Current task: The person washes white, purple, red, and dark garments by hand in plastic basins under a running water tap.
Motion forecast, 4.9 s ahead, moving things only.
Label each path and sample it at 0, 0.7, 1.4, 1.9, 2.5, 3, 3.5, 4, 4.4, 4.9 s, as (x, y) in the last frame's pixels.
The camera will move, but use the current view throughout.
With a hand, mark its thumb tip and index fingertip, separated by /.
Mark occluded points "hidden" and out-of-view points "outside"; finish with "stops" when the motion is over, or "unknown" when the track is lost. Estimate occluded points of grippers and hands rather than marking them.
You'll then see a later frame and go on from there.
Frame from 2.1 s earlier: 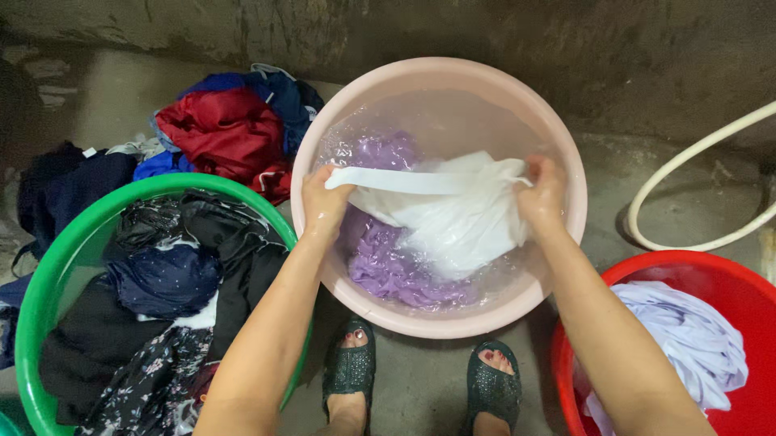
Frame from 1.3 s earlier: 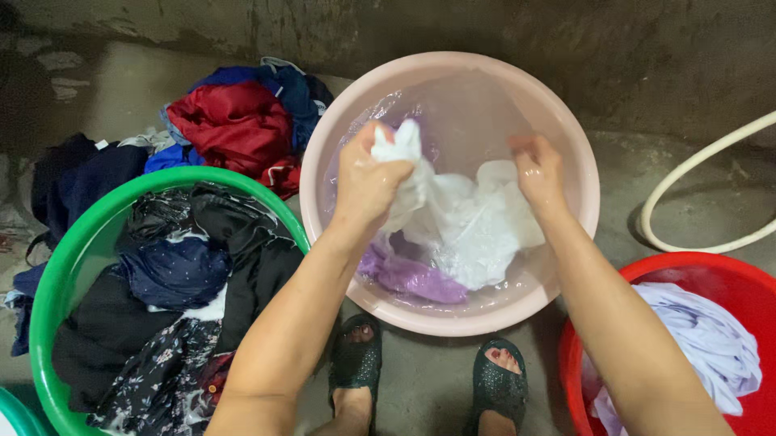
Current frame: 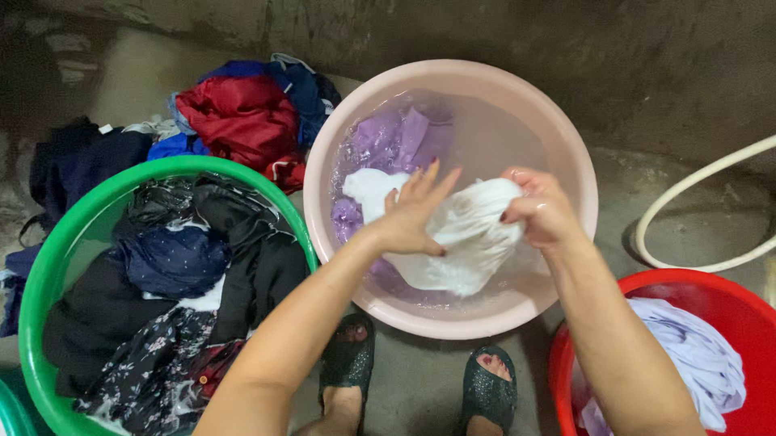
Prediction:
white garment: (463, 233) (490, 205) (444, 231) (452, 259) (431, 189) (445, 222) (486, 220) (458, 191) (470, 244) (474, 252)
left hand: (432, 248)/(446, 173) (436, 167)/(443, 160) (401, 200)/(406, 169) (399, 251)/(405, 243) (397, 110)/(420, 67) (413, 239)/(425, 203) (445, 272)/(424, 202) (391, 165)/(403, 152) (459, 234)/(457, 204) (457, 209)/(443, 178)
right hand: (509, 219)/(496, 194) (541, 174)/(538, 132) (472, 211)/(477, 176) (477, 248)/(483, 227) (442, 244)/(429, 215) (467, 252)/(464, 228) (552, 199)/(535, 167) (547, 218)/(524, 192) (511, 200)/(465, 194) (470, 234)/(460, 203)

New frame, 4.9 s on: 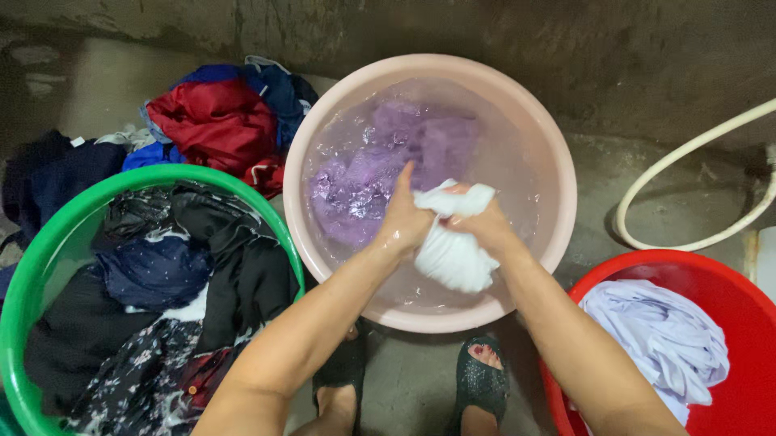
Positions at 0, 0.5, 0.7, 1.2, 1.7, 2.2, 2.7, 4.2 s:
white garment: (455, 242) (467, 160) (447, 178) (580, 239) (654, 332) (678, 345) stops
purple garment: (382, 167) (382, 167) (382, 167) (382, 167) (382, 167) (382, 167) (399, 230) (404, 239)
left hand: (436, 201)/(422, 170) (433, 161)/(429, 130) (407, 168)/(439, 159) (528, 260)/(543, 250) (528, 267)/(534, 248) (405, 239)/(409, 229) (383, 226)/(390, 219) (390, 204)/(413, 210)
right hand: (448, 225)/(438, 194) (476, 164)/(485, 147) (449, 180)/(463, 165) (569, 233)/(585, 214) (634, 328)/(681, 305) (472, 243)/(463, 195) (443, 221)/(444, 212) (408, 226)/(405, 194)

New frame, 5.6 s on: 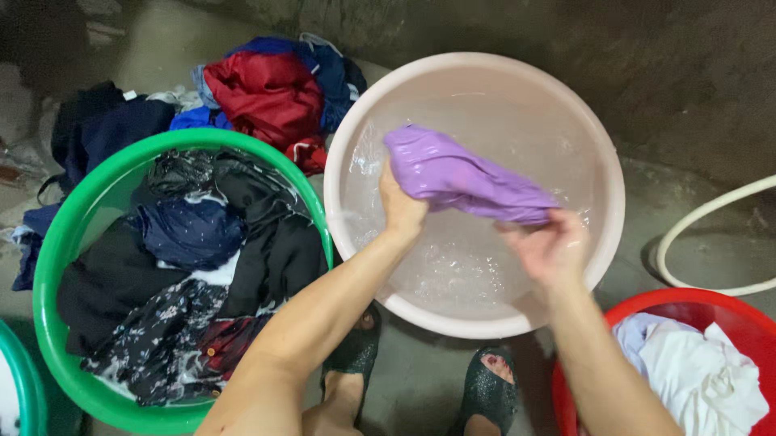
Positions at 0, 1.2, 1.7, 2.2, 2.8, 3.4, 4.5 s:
purple garment: (463, 179) (517, 162) (599, 272) (646, 406) (620, 321) stops
dark red satin garment with ties: (264, 94) (264, 94) (264, 94) (264, 94) (264, 94) (267, 106) (464, 206)
left hand: (435, 170)/(419, 148) (452, 154)/(467, 137) (522, 246)/(547, 262) (568, 345)/(573, 334) (296, 136)/(273, 82) (238, 104)/(237, 95) (431, 281)/(447, 229)
right hand: (553, 208)/(529, 191) (516, 147)/(514, 140) (561, 244)/(568, 232) (619, 345)/(627, 329) (384, 193)/(380, 173) (380, 189)/(379, 176) (460, 234)/(468, 198)

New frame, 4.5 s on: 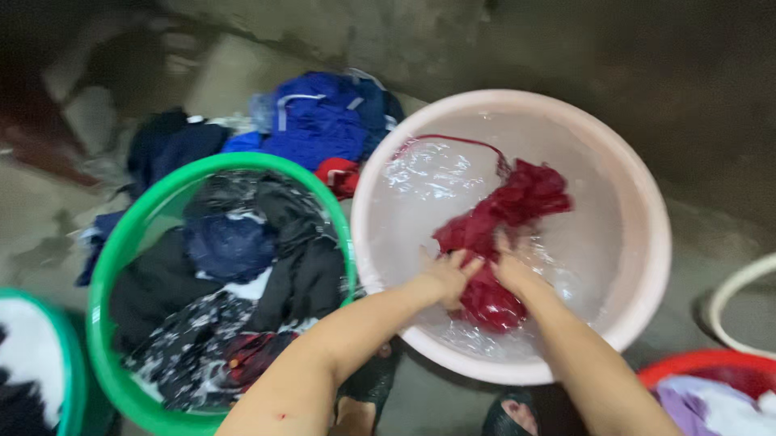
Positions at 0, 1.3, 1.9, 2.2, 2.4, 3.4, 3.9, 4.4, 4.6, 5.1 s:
dark red satin garment with ties: (497, 236) (474, 251) (483, 255) (483, 258) (489, 253) (521, 230) (512, 242) (521, 224) (520, 222) (527, 208)
left hand: (458, 311)/(478, 259) (420, 216)/(409, 215) (402, 206)/(407, 191) (388, 204)/(391, 188) (399, 219)/(398, 211) (454, 324)/(468, 297) (466, 228)/(468, 208) (460, 186)/(463, 188) (471, 173)/(472, 175) (472, 163)/(475, 143)
right hand: (492, 264)/(502, 229) (488, 259)/(488, 216) (520, 230)/(514, 206) (526, 250)/(524, 231) (507, 235)/(501, 212) (478, 267)/(472, 264) (542, 226)/(537, 211) (548, 243)/(547, 230) (570, 218)/(571, 208) (602, 199)/(597, 190)

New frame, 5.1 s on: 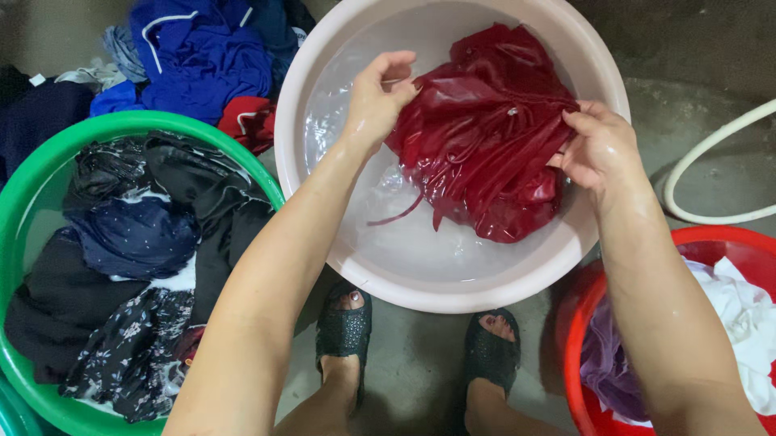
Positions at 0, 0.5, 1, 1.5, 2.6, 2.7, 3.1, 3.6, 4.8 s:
dark red satin garment with ties: (485, 136) (488, 129) (484, 127) (482, 123) (488, 122) stops
left hand: (413, 92)/(412, 64) (400, 169)/(391, 168) (442, 213)/(450, 215) (425, 193)/(436, 195) (482, 221)/(484, 217) (479, 229)/(483, 221) (492, 247)/(491, 235) (499, 254)/(494, 244) (505, 259)/(510, 235)
right hand: (569, 112)/(563, 101) (572, 117)/(565, 111) (570, 118)/(566, 115) (568, 123)/(564, 119) (572, 127)/(565, 124) (574, 128)/(566, 123) (571, 127)/(565, 122) (567, 132)/(563, 127) (558, 140)/(557, 140)

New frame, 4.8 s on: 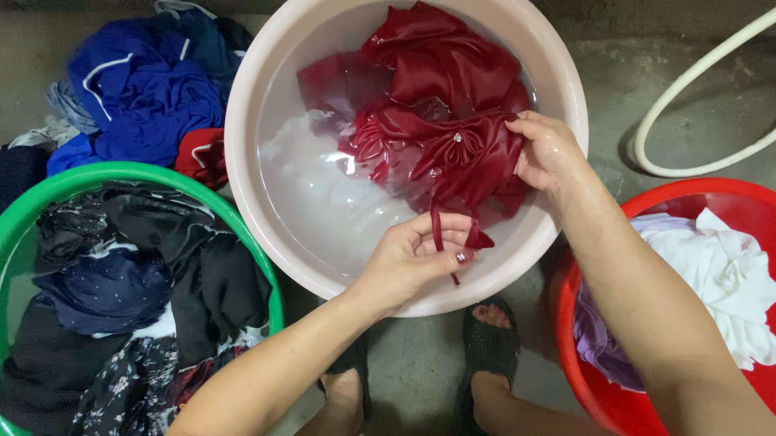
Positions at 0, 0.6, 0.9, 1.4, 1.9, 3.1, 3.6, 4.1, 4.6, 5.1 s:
left hand: (462, 256)/(466, 229) (450, 245)/(465, 234) (447, 241)/(463, 232) (447, 242)/(460, 236) (451, 252)/(459, 239) (402, 243)/(406, 241) (387, 234)/(402, 194) (405, 251)/(418, 192) (416, 252)/(424, 196) (397, 170)/(391, 128)
right hand: (512, 120)/(510, 120) (512, 123)/(509, 123) (510, 125)/(510, 124) (511, 125)/(510, 124) (511, 125)/(510, 122) (529, 113)/(511, 109) (530, 112)/(511, 109) (526, 116)/(506, 111) (526, 118)/(507, 112) (509, 124)/(502, 117)

